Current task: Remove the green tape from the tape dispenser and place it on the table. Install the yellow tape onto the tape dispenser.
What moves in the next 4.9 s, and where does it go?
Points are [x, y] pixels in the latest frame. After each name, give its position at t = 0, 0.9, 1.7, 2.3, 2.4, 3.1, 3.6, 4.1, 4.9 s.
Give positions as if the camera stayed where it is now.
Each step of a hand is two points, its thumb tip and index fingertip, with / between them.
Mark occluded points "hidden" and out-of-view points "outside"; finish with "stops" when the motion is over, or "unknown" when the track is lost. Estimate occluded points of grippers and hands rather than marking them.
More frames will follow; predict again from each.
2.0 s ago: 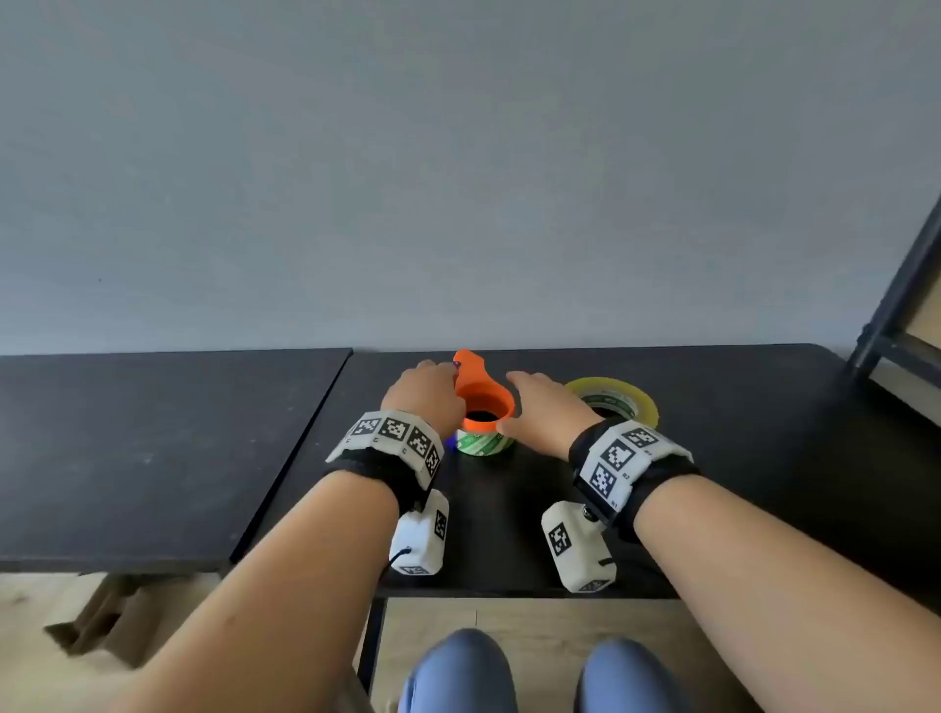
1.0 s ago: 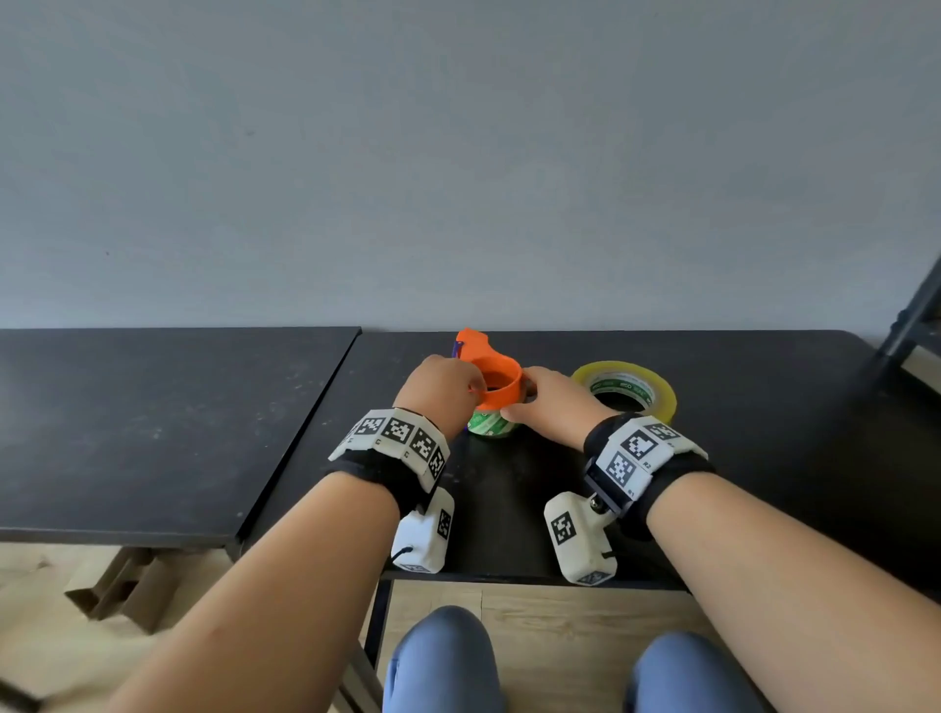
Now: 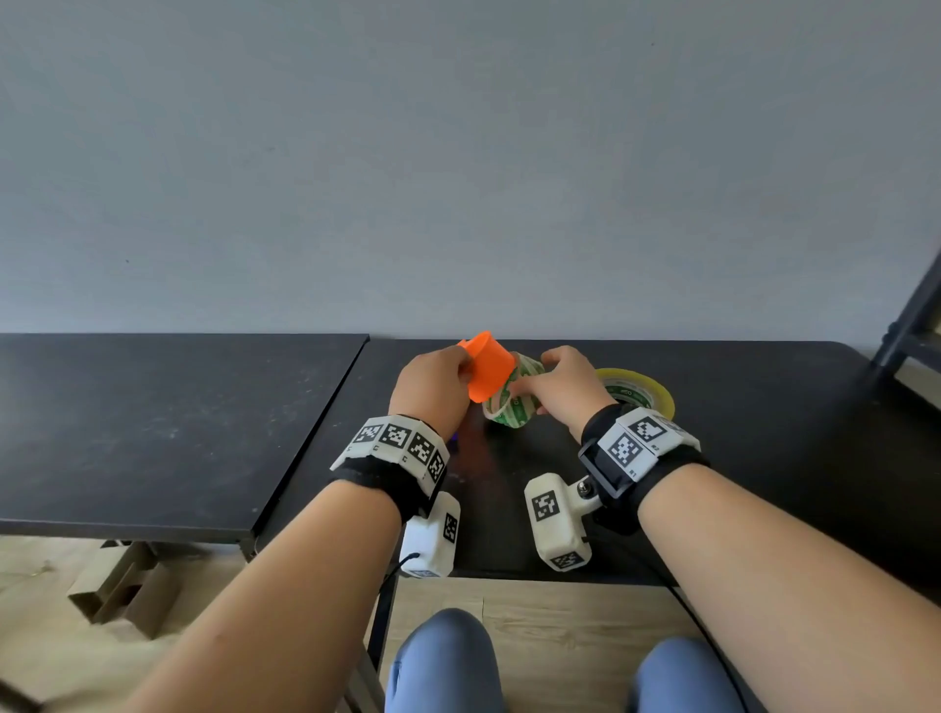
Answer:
orange and blue tape dispenser: [484, 369] [627, 358] [591, 356] [502, 392] [491, 400] [464, 407] [478, 409] [503, 412] [518, 401]
green tape roll: [515, 393] [743, 391] [761, 427] stops
left hand: [459, 368]/[467, 361] [597, 363]/[610, 367] [547, 359]/[549, 376] [469, 378]/[466, 350] [462, 381]/[466, 357] [436, 420]/[430, 389] [476, 427]/[455, 388] [485, 416]/[481, 377] [532, 397]/[545, 370]
right hand: [506, 385]/[544, 356] [764, 401]/[756, 389] [599, 368]/[594, 379] [509, 380]/[503, 372] [508, 385]/[497, 377] [485, 407]/[493, 373] [528, 406]/[511, 375] [590, 391]/[568, 362] [622, 425]/[601, 406]

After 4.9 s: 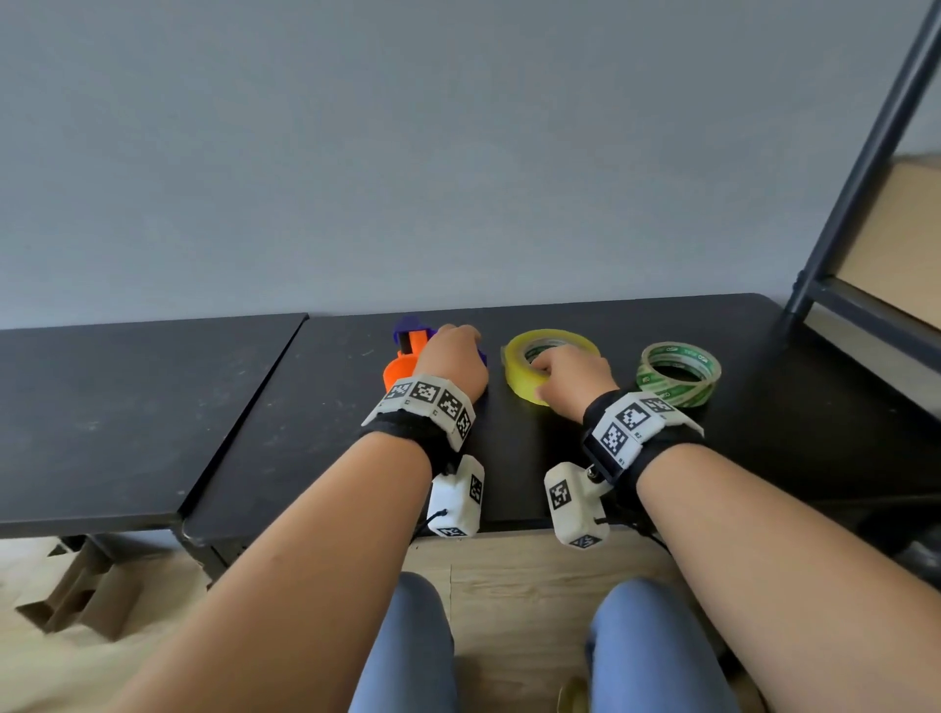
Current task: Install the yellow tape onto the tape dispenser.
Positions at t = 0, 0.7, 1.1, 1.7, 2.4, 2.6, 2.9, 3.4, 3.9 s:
orange and blue tape dispenser: [422, 357] [354, 388] [354, 388] [354, 388] [354, 388] [354, 388] [363, 368] [371, 352] [418, 349]
yellow tape roll: [548, 365] [445, 307] [407, 337] [403, 346] [404, 377] [410, 386] [410, 383] [421, 362] [449, 346]
left hand: [460, 359]/[474, 333] [411, 291]/[402, 327] [370, 324]/[379, 347] [384, 342]/[384, 359] [383, 358]/[372, 372] [377, 367]/[375, 364] [375, 372]/[380, 371] [383, 346]/[377, 351] [430, 330]/[424, 315]
right hand: [549, 381]/[531, 366] [437, 329]/[424, 306] [408, 368]/[399, 351] [420, 366]/[382, 353] [420, 388]/[386, 374] [438, 387]/[418, 370] [410, 417]/[404, 379] [412, 380]/[416, 352] [453, 364]/[455, 335]

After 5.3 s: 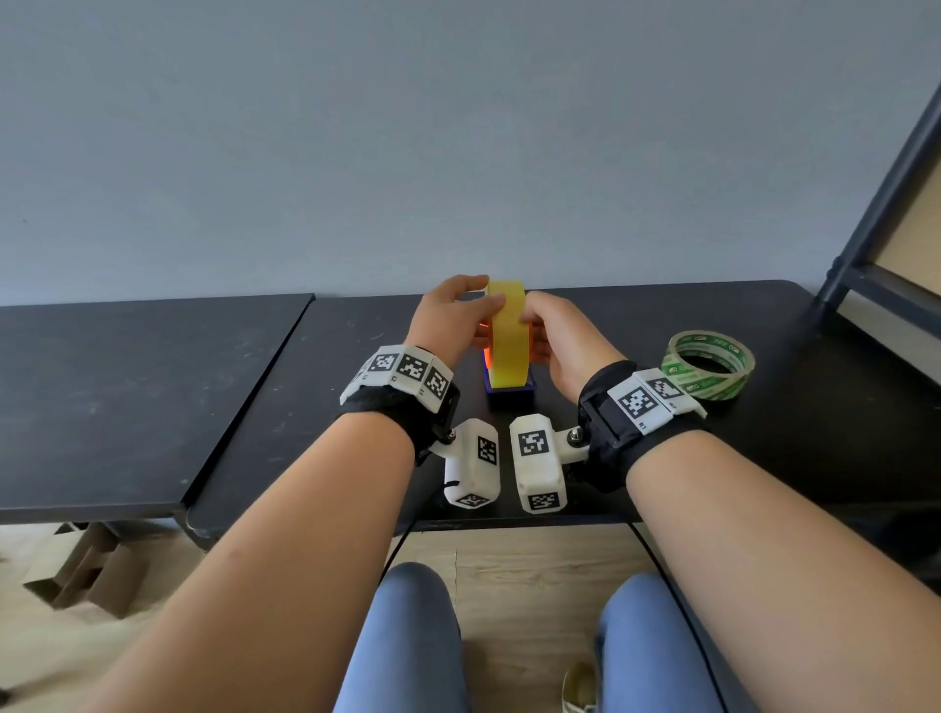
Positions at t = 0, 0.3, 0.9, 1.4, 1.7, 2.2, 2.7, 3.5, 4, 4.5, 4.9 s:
left hand: [499, 296]/[489, 281] [503, 311]/[490, 280] [505, 297]/[490, 285] [502, 319]/[505, 296] [503, 303]/[514, 308] [506, 320]/[500, 302] [505, 310]/[479, 288] [514, 320]/[494, 289] [504, 291]/[491, 285] [511, 323]/[494, 293] [505, 295]/[489, 280]

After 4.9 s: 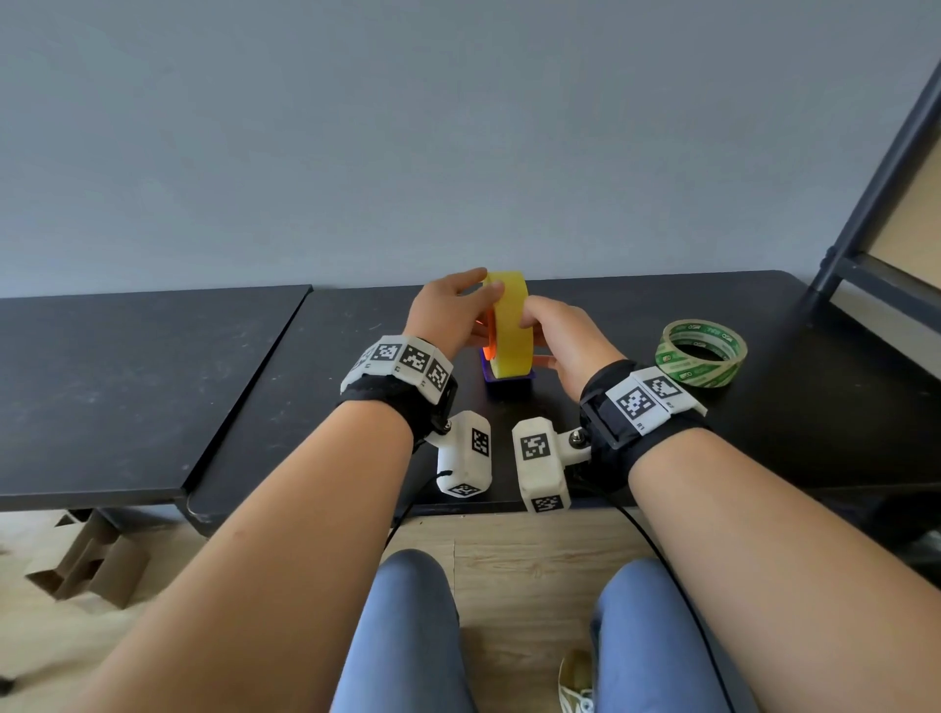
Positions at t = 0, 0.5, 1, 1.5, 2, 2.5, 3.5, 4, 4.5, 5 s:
left hand: [501, 284]/[485, 269] [509, 310]/[487, 275] [505, 273]/[490, 263] [494, 308]/[473, 275] [498, 279]/[475, 276] [498, 294]/[481, 291] [499, 274]/[489, 315] [497, 270]/[485, 315] [496, 272]/[486, 321] [502, 273]/[493, 317]
right hand: [520, 324]/[511, 326] [520, 322]/[508, 326] [519, 328]/[509, 330] [514, 328]/[505, 324] [514, 330]/[506, 328] [517, 326]/[509, 338] [517, 329]/[509, 331] [516, 336]/[510, 327] [511, 320]/[498, 318] [518, 318]/[528, 290]

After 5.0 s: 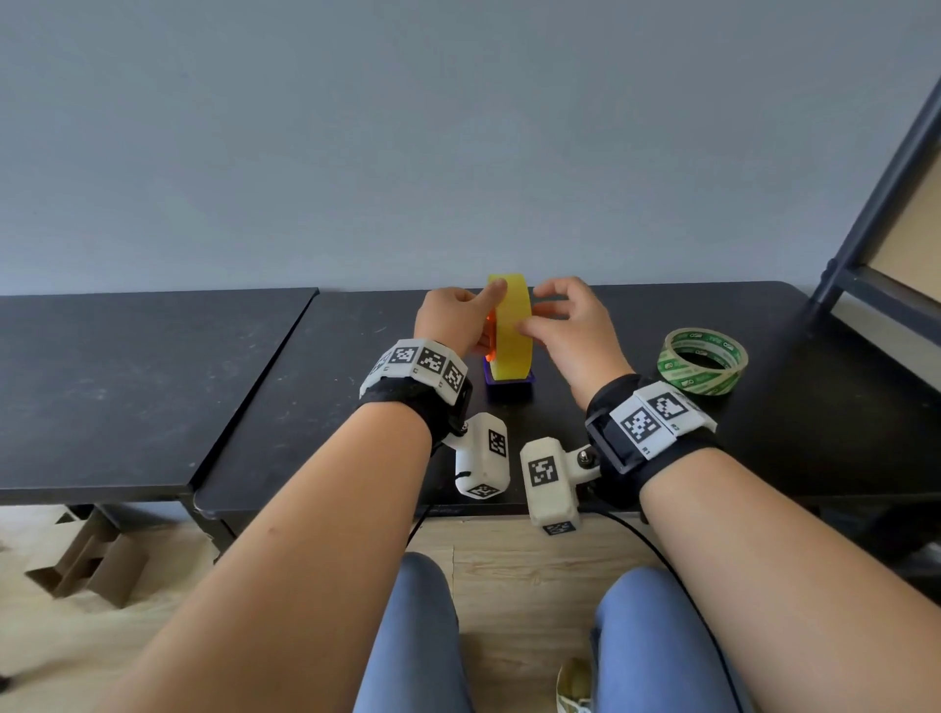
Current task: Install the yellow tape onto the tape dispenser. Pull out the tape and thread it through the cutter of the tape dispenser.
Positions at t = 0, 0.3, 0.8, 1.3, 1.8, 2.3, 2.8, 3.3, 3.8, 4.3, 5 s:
orange and blue tape dispenser: [506, 360] [504, 359] [502, 356] [505, 347] [500, 342] [507, 306] [527, 294] [529, 297] [531, 304] [531, 311] [534, 327]
yellow tape roll: [510, 326] [509, 326] [506, 326] [516, 327] [513, 333] [521, 331] [533, 336] [531, 337] [534, 345] [520, 346] [516, 341]
left hand: [508, 279]/[498, 322] [502, 276]/[494, 317] [486, 311]/[503, 314] [492, 334]/[506, 337] [484, 330]/[501, 327] [504, 315]/[513, 319] [516, 357]/[522, 341] [542, 338]/[540, 332] [539, 358]/[542, 346] [519, 345]/[533, 335] [505, 307]/[503, 316]
right hand: [522, 323]/[533, 296] [525, 321]/[519, 314] [521, 309]/[516, 305] [526, 295]/[522, 292] [522, 293]/[519, 290] [531, 292]/[526, 288] [539, 286]/[533, 284] [540, 281]/[532, 279] [564, 249]/[556, 269] [554, 247]/[551, 263] [549, 275]/[553, 284]

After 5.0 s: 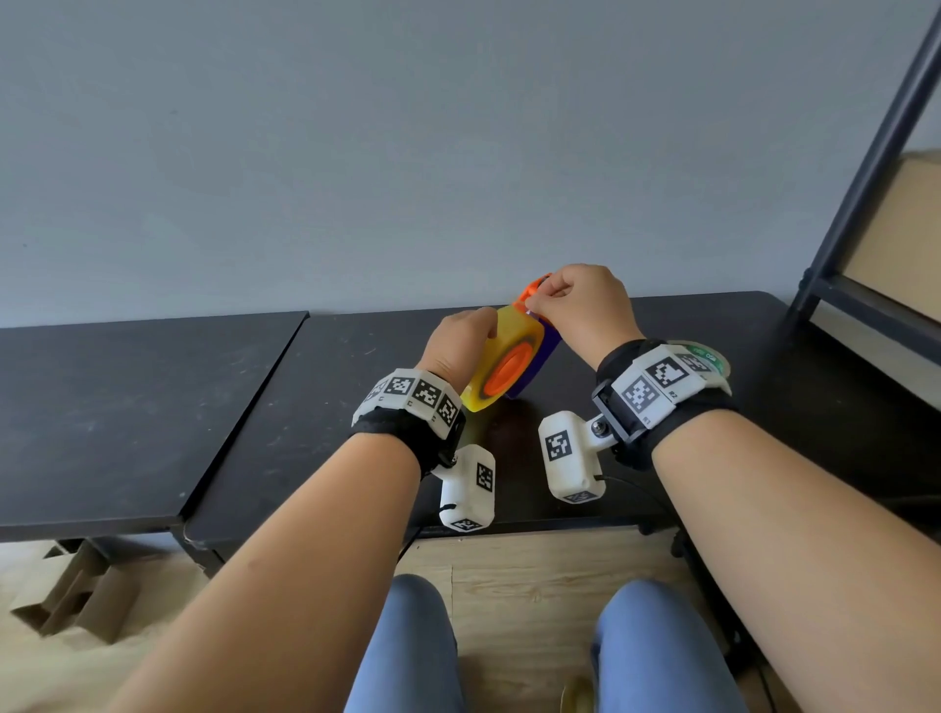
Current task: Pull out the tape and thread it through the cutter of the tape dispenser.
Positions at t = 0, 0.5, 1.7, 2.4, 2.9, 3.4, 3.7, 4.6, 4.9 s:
left hand: [490, 328]/[487, 337] [492, 327]/[492, 337] [511, 311]/[513, 326] [516, 309]/[512, 331] [518, 292]/[489, 337] [546, 355]/[519, 306] [531, 350]/[517, 309] [529, 359]/[510, 317] [523, 362]/[503, 316]
right hand: [531, 296]/[536, 303] [520, 295]/[515, 292] [574, 297]/[568, 317] [575, 287]/[581, 318] [594, 277]/[593, 288] [594, 266]/[593, 271] [591, 261]/[588, 271] [582, 295]/[573, 287] [572, 298]/[557, 288]

